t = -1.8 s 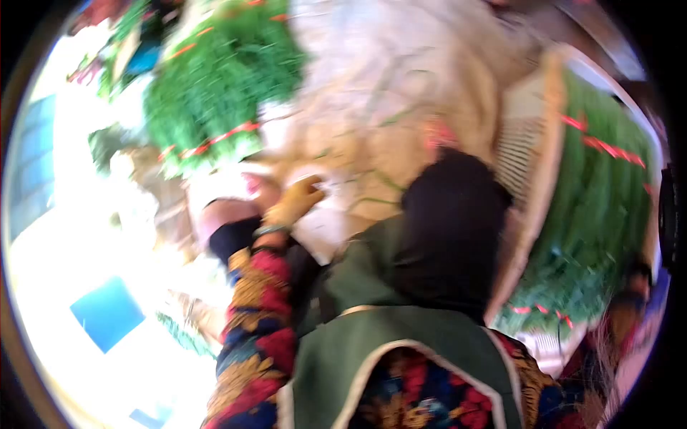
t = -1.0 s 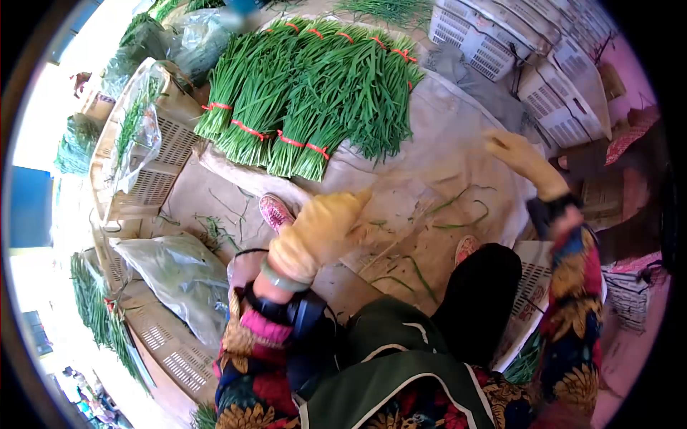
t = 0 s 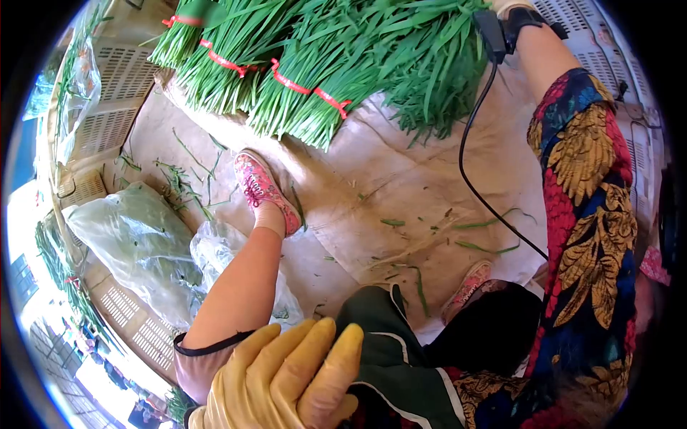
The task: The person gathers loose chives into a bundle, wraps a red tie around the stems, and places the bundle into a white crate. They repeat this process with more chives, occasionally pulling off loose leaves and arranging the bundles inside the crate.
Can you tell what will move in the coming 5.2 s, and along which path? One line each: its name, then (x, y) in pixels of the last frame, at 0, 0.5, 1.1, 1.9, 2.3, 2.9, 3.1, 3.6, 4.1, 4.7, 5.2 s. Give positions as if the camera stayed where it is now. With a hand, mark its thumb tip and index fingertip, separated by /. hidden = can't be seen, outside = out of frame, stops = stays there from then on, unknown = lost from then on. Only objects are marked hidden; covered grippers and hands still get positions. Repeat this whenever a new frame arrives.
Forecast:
chive bundle with red tie: (451, 38) (613, 137) (534, 289) (516, 256) (507, 311) (495, 299) (488, 314) (486, 302) (540, 371) (502, 340) (473, 339)
left hand: (335, 395)/(352, 326) outside/(408, 416) outside unknown

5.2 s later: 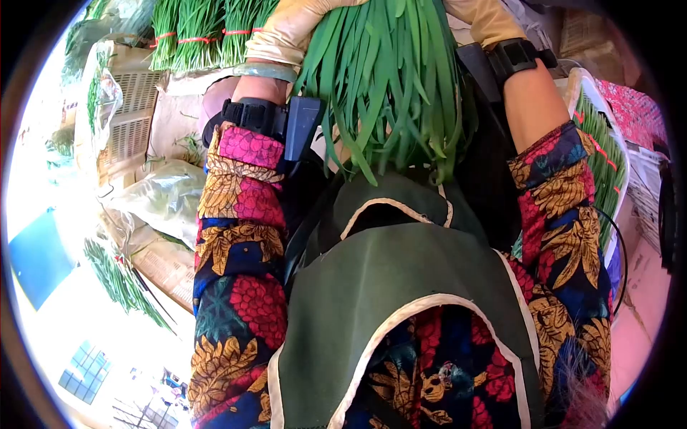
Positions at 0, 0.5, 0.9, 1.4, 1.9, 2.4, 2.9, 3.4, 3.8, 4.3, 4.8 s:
chive bundle with red tie: (389, 59) (394, 47) (387, 6) (394, 8) outside outside outside outside (615, 167) (531, 237) (522, 222)
left hand: outside (376, 11)/outside (340, 10)/outside (350, 12)/outside (335, 11)/outside (247, 20)/(241, 1) unknown
right hand: outside outside outside outside outside outside outside outside (644, 202)/(644, 176) (519, 265)/(548, 251) (503, 250)/(532, 239)

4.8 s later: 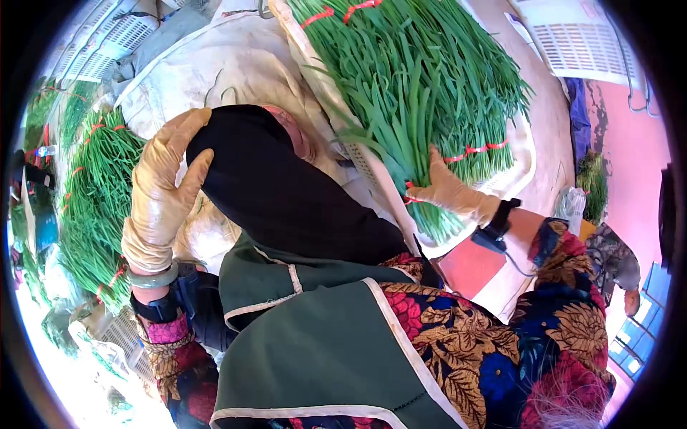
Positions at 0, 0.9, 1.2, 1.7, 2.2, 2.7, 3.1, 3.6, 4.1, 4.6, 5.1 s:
chive bundle with red tie: (113, 156) (113, 156) (113, 156) (113, 156) (113, 156) (129, 157) (113, 149) (85, 263) (96, 273) (108, 275) (118, 275)
left hand: (200, 154)/(205, 112) (128, 183)/(119, 159) (140, 171)/(135, 148) (130, 225)/(118, 202) (118, 292)/(101, 276) (128, 293)/(112, 272) (122, 282)/(102, 264) (71, 292)/(69, 269) (88, 297)/(85, 289) (84, 307)/(81, 296) (89, 307)/(82, 292)
right hand: (406, 193)/(427, 144) (356, 125)/(346, 89) (352, 115)/(345, 85) (217, 50)/(213, 44) (101, 160)/(109, 146) (112, 137)/(113, 135) (94, 142)/(96, 140) (73, 246)/(56, 236) (70, 259)/(38, 253) (66, 271)/(47, 261) (74, 219)/(71, 219)

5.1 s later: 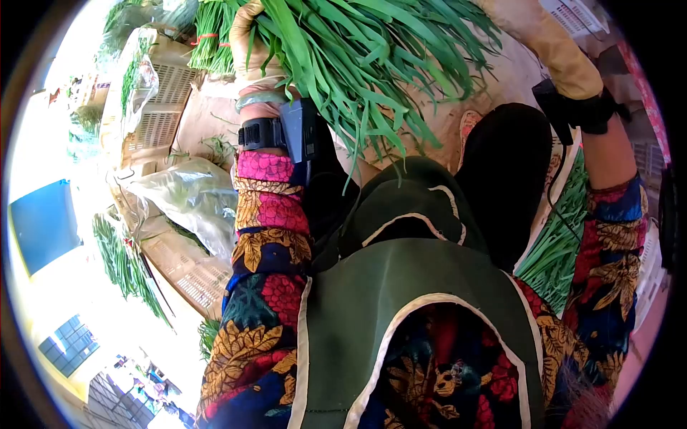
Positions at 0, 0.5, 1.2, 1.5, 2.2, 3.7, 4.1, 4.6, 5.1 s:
chive bundle with red tie: (349, 43) (312, 25) (270, 0) outside outside (310, 16) (235, 39) (134, 230) (170, 275)
loose chive stalk: hidden hidden (357, 84) (411, 73) (478, 145) (397, 76) (493, 29) (452, 51) (149, 143)
left hand: (250, 11)/outside outside outside outside outside (232, 25)/outside (149, 67)/(163, 38) (119, 286)/(114, 254) (153, 311)/(154, 293)
right hand: outside (455, 47)/(446, 18) (402, 127)/(361, 88) (374, 46)/(349, 41) (392, 37)/(394, 61) (458, 110)/(452, 132) (545, 114)/(521, 119) (494, 175)/(486, 171) (171, 157)/(186, 159)

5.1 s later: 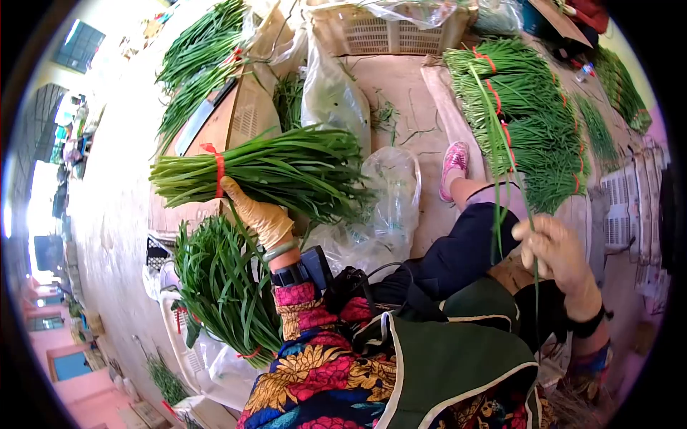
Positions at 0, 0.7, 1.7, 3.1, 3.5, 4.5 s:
chive bundle with red tie: (274, 169) (312, 153) (486, 164) (563, 256) (564, 260) (571, 274)
left hand: (223, 181)/(236, 158) (265, 151)/(282, 126) (463, 109)/(468, 102) (510, 232)/(511, 206) (574, 250)/(574, 239) (571, 276)/(577, 260)
right hand: (529, 236)/(517, 236) (483, 174)/(477, 160) (579, 256)/(576, 239) (574, 300)/(551, 286) (553, 321)/(550, 288) (550, 323)/(559, 305)

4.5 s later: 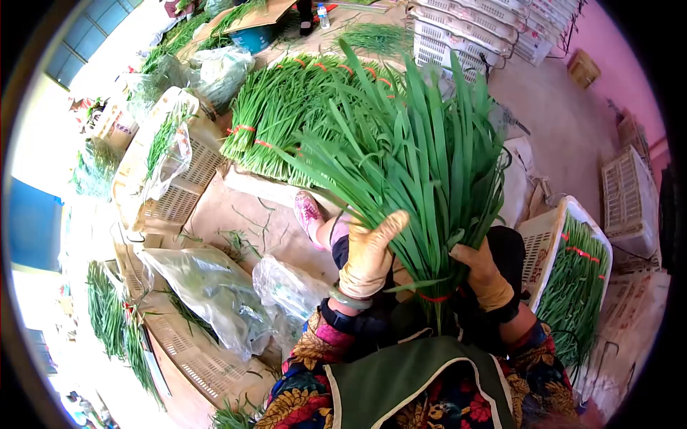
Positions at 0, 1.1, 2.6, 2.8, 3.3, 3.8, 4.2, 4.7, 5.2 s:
chive bundle with red tie: (424, 193) (588, 324) (576, 322) stops
chive bundle with red tie: hidden hidden (338, 143) (338, 143) (338, 143) (333, 148) (358, 162) (433, 149) (456, 172)
left hand: (399, 218)/(390, 198) (595, 238)/(593, 238) (485, 135)/(488, 140) (439, 163)/(438, 159) (353, 193)/(346, 161) (333, 187)/(335, 178) (364, 198)/(356, 177) (438, 175)/(445, 162) (460, 219)/(452, 202)
right hand: (453, 251)/(447, 225) (595, 313)/(602, 307) (535, 362)/(543, 362) (548, 343)/(556, 345) (350, 171)/(354, 175) (322, 156)/(333, 158) (362, 167)/(364, 173) (473, 205)/(471, 145) (471, 206)/(475, 180)

